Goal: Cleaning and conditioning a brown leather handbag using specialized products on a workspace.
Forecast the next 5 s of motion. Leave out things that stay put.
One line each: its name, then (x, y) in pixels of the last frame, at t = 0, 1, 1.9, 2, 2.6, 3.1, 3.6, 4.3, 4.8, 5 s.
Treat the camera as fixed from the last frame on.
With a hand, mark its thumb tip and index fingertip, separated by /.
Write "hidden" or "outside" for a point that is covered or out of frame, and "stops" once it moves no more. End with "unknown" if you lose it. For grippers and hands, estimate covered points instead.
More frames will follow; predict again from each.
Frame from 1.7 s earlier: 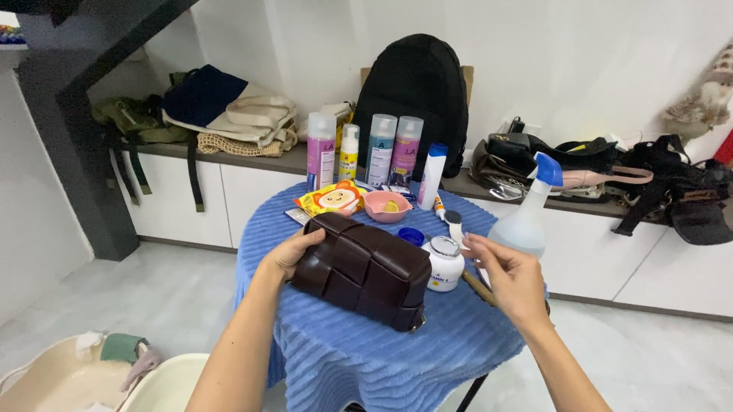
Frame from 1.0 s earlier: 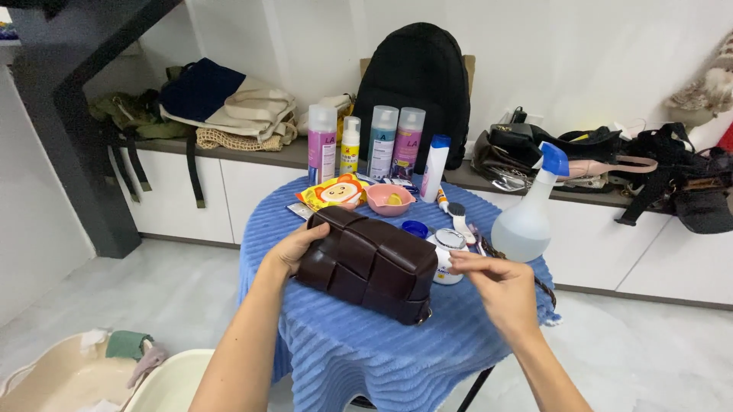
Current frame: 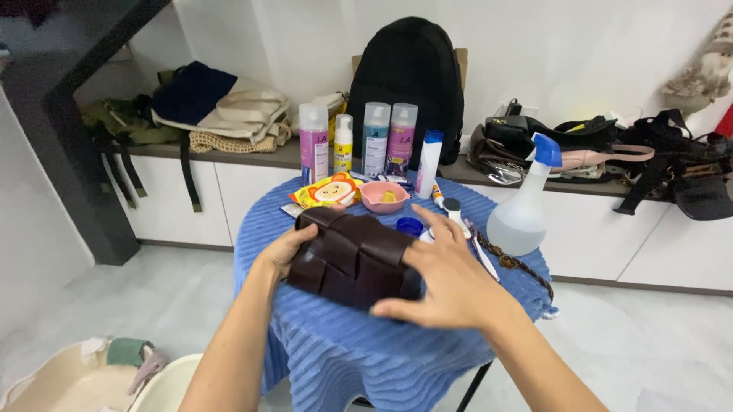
left hand: (315, 229)/(324, 225) (317, 241)/(331, 221) (323, 241)/(338, 220) (323, 238)/(337, 221) (323, 240)/(338, 216) (319, 237)/(330, 225) (314, 247)/(339, 218) (324, 237)/(340, 225) (333, 237)/(335, 221) (340, 227)/(346, 209)
right hand: (376, 314)/(380, 248) (406, 317)/(392, 279) (413, 315)/(402, 275) (406, 310)/(404, 263) (401, 308)/(405, 260) (376, 317)/(377, 247) (386, 337)/(385, 293) (341, 283)/(375, 235) (319, 300)/(374, 244) (322, 299)/(351, 236)

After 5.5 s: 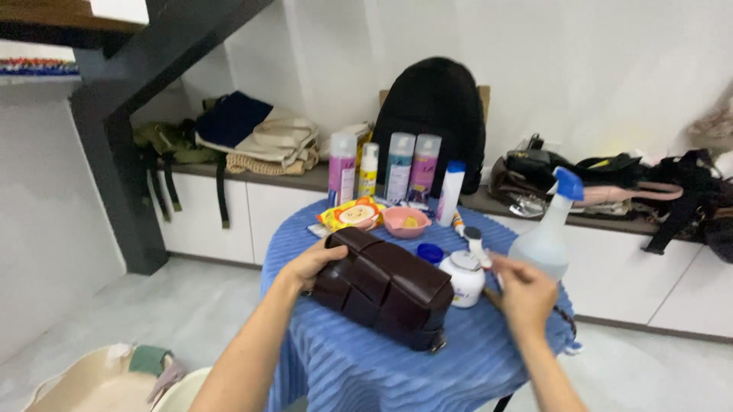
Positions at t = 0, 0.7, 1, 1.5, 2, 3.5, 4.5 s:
brown woven leather handbag: (381, 287) (378, 278) (378, 282) (389, 316) (399, 310) (382, 259) (365, 291)
left hand: (347, 250)/(349, 235) (416, 249)/(400, 217) (436, 231)/(421, 229) (480, 275)/(463, 289) outside/(407, 350) (345, 243)/(349, 240) (313, 231)/(327, 233)
right hand: (499, 264)/(501, 256) (450, 275)/(461, 264) (443, 272)/(466, 268) (451, 275)/(464, 270) (452, 267)/(462, 266) (480, 248)/(487, 239) (449, 280)/(447, 275)

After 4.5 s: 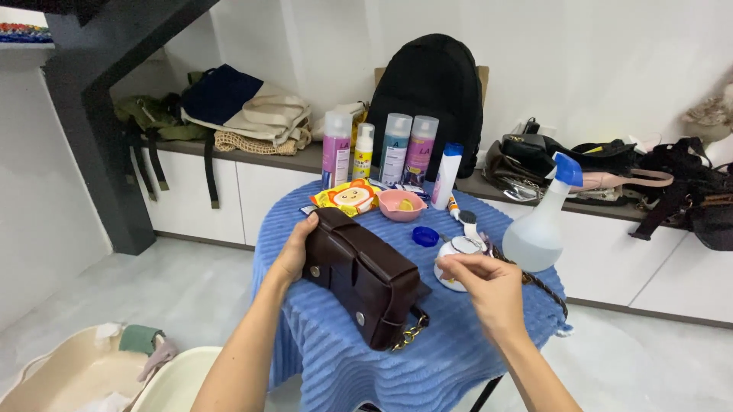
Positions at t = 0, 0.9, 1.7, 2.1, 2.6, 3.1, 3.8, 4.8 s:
right hand: (445, 264)/(442, 260) (386, 320)/(425, 240) (382, 304)/(412, 225) (383, 321)/(395, 226) (400, 322)/(410, 270) (352, 338)/(355, 268) (374, 345)/(369, 299) (390, 376)/(384, 296)

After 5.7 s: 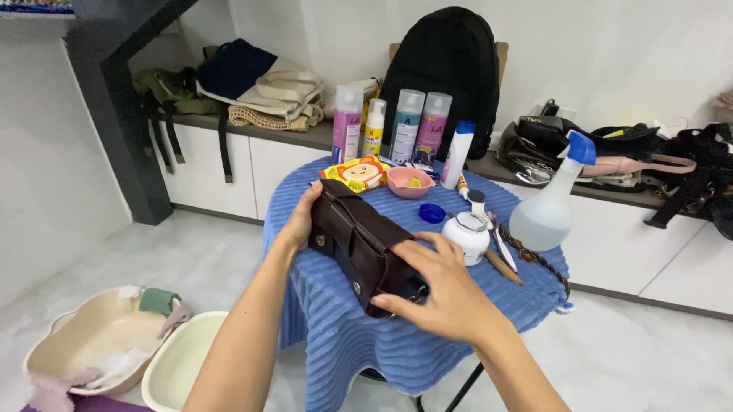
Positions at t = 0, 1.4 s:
right hand: (379, 306)/(392, 255) (359, 345)/(377, 277)

